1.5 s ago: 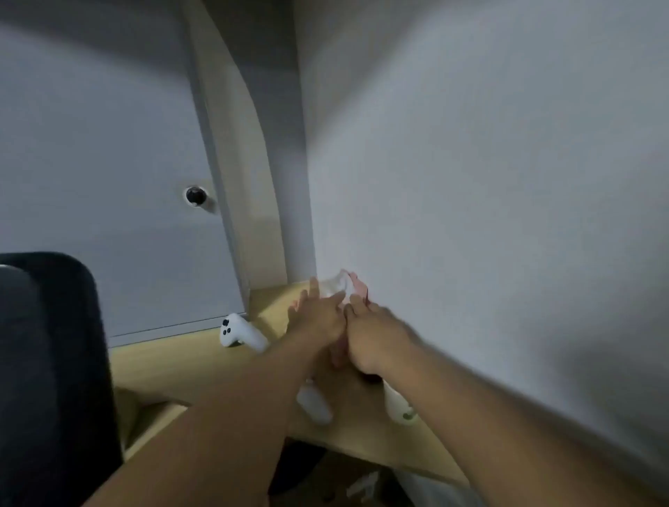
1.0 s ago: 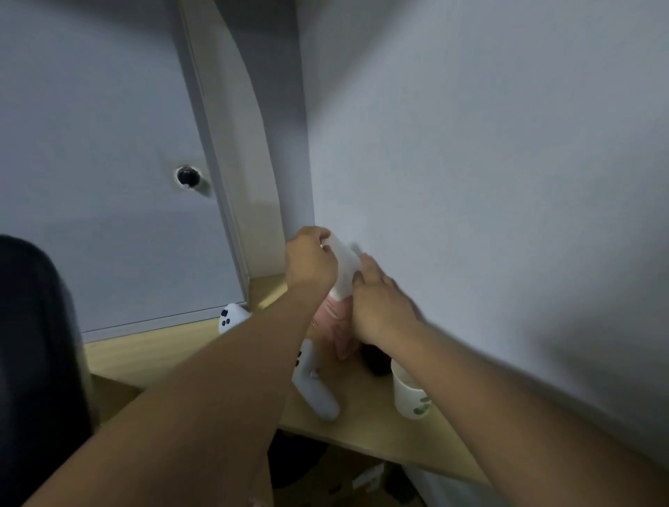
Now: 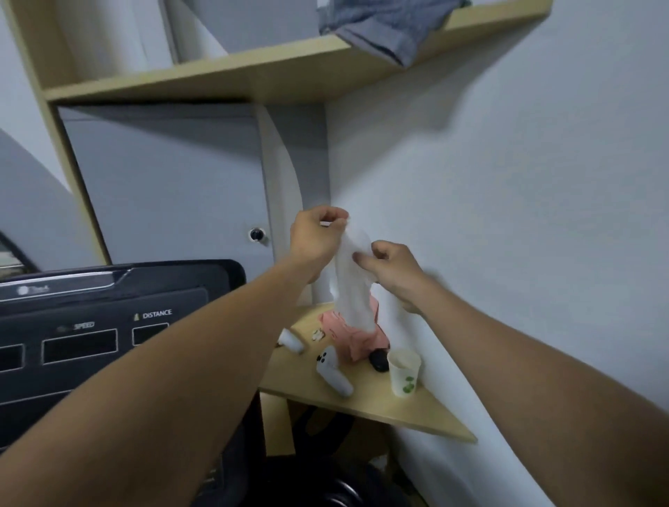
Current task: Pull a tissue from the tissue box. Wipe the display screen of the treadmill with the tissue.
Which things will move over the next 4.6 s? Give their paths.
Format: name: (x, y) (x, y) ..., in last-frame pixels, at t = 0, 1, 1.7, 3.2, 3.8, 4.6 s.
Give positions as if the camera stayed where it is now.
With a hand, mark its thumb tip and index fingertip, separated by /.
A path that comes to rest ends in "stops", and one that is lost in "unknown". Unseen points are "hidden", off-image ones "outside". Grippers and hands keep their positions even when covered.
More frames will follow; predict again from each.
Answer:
white tissue: (353, 277) outside outside outside outside outside
left hand: (339, 219)/(349, 217) outside outside outside outside outside
right hand: (356, 256)/(366, 266) outside outside outside outside outside

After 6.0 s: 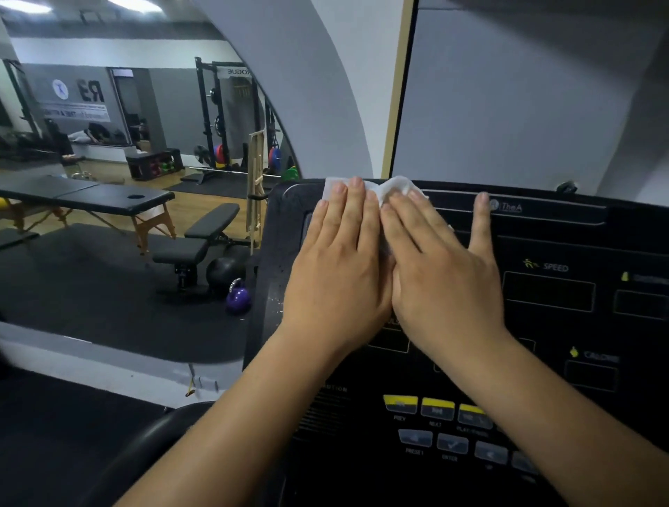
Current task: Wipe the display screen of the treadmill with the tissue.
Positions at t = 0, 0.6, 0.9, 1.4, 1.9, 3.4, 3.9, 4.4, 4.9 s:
white tissue: (380, 203) (391, 187) (419, 196) (436, 183) (448, 192) (468, 212) (495, 194) (502, 197) (524, 209)
left hand: (385, 248)/(363, 190) (397, 233)/(372, 177) (422, 245)/(399, 188) (437, 235)/(419, 179) (451, 244)/(431, 187) (469, 251)/(444, 193) (487, 245)/(473, 188) (493, 254)/(480, 196) (515, 266)/(504, 206)
right hand: (394, 250)/(389, 199) (398, 239)/(398, 184) (431, 245)/(429, 194) (449, 236)/(446, 183) (454, 244)/(454, 193) (483, 258)/(483, 206) (507, 244)/(503, 195) (509, 252)/(508, 200) (536, 263)/(535, 208)

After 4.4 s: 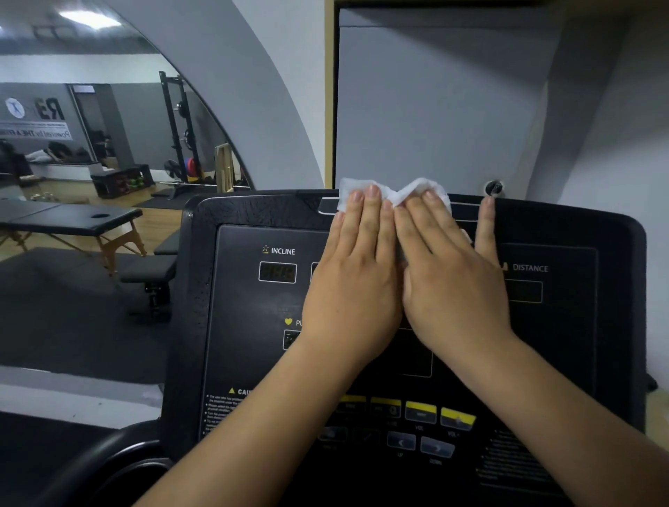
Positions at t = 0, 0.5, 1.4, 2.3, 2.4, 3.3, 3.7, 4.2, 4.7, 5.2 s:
white tissue: (395, 201) (415, 210) (466, 226) (492, 231) (497, 227) (547, 227) (567, 236) (602, 231) (616, 236) (615, 246)
left hand: (391, 254)/(378, 200) (411, 264)/(400, 208) (461, 279)/(453, 222) (484, 284)/(478, 229) (487, 282)/(482, 226) (537, 280)/(532, 222) (561, 294)/(556, 235) (595, 289)/(591, 232) (611, 288)/(603, 236) (615, 300)/(604, 247)
right hand: (405, 251)/(403, 202) (429, 259)/(426, 209) (477, 280)/(476, 229) (507, 281)/(504, 231) (514, 278)/(511, 228) (556, 281)/(553, 232) (581, 291)/(574, 242) (616, 288)/(607, 241) (624, 289)/(606, 241) (623, 300)/(607, 247)

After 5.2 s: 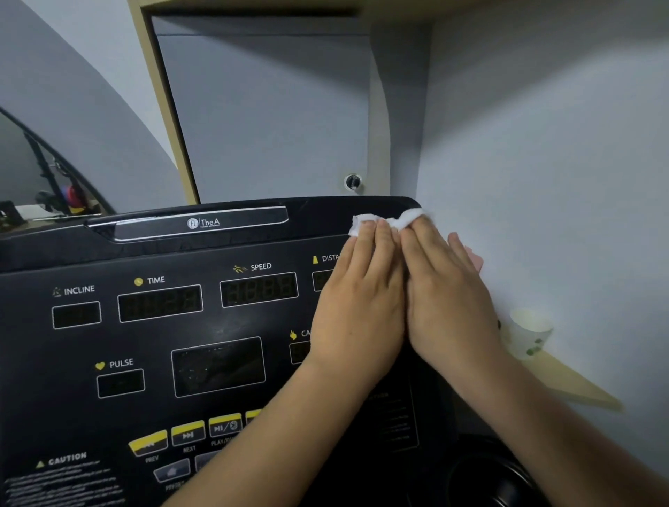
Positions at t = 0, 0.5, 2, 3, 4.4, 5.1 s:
white tissue: (397, 225) (385, 236) (307, 265) (255, 259) (220, 281) (177, 254)
left hand: (396, 272)/(391, 227) (385, 290)/(376, 239) (311, 312)/(293, 254) (264, 304)/(241, 248) (223, 325)/(210, 271) (199, 300)/(166, 247)
right hand: (412, 269)/(400, 226) (403, 285)/(395, 239) (323, 311)/(321, 261) (279, 303)/(274, 253) (253, 335)/(239, 278) (204, 310)/(198, 255)

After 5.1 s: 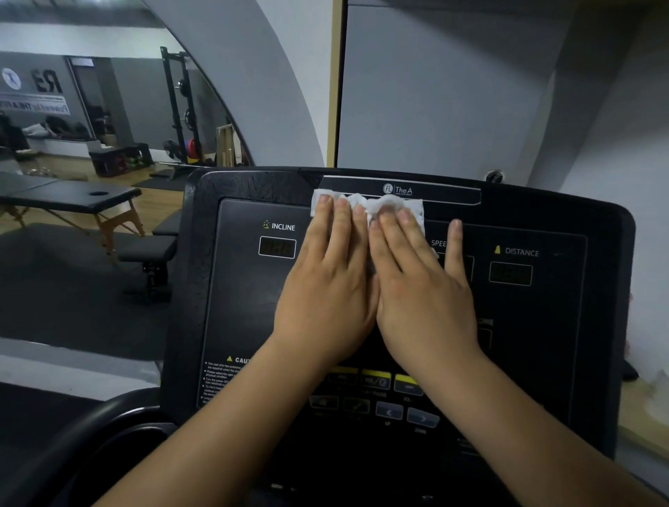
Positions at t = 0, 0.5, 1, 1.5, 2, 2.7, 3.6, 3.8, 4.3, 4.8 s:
white tissue: (369, 214) (341, 215) (319, 237) (294, 246) (270, 236) (241, 219) (219, 268) (223, 259) (241, 259) (265, 262)
left hand: (382, 260)/(361, 206) (349, 257)/(331, 207) (327, 277)/(316, 230) (302, 288)/(278, 238) (280, 276)/(249, 225) (246, 258)/(223, 212) (224, 318)/(213, 272) (227, 303)/(215, 260) (242, 302)/(231, 259) (265, 307)/(253, 262)
right hand: (381, 271)/(381, 220) (354, 275)/(353, 220) (339, 290)/(335, 238) (308, 294)/(309, 242) (289, 284)/(287, 233) (258, 267)/(253, 217) (234, 320)/(235, 271) (238, 312)/(236, 267) (255, 308)/(256, 265) (278, 312)/(279, 266)

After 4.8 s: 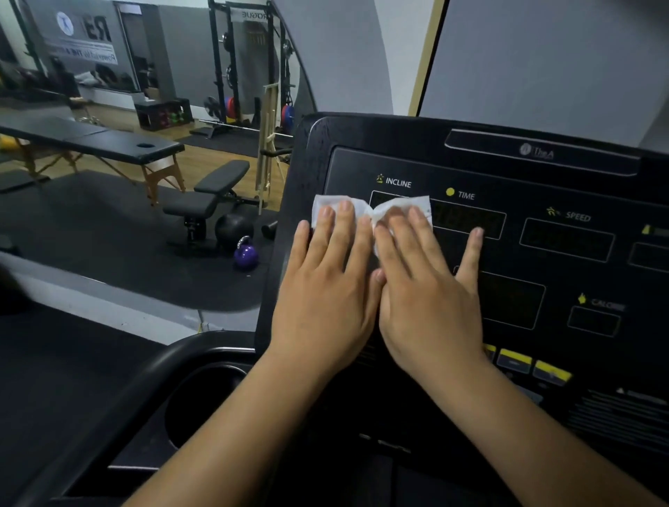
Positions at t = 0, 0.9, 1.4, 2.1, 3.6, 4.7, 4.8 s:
white tissue: (373, 218) (432, 243) (467, 266) (528, 258) (621, 308) outside outside
left hand: (373, 264)/(357, 218) (424, 292)/(412, 246) (458, 312)/(449, 263) (522, 297)/(503, 242) (606, 365)/(602, 304) outside outside
right hand: (385, 271)/(384, 225) (440, 295)/(442, 251) (472, 320)/(476, 273) (540, 305)/(545, 257) (636, 360)/(634, 307) outside outside

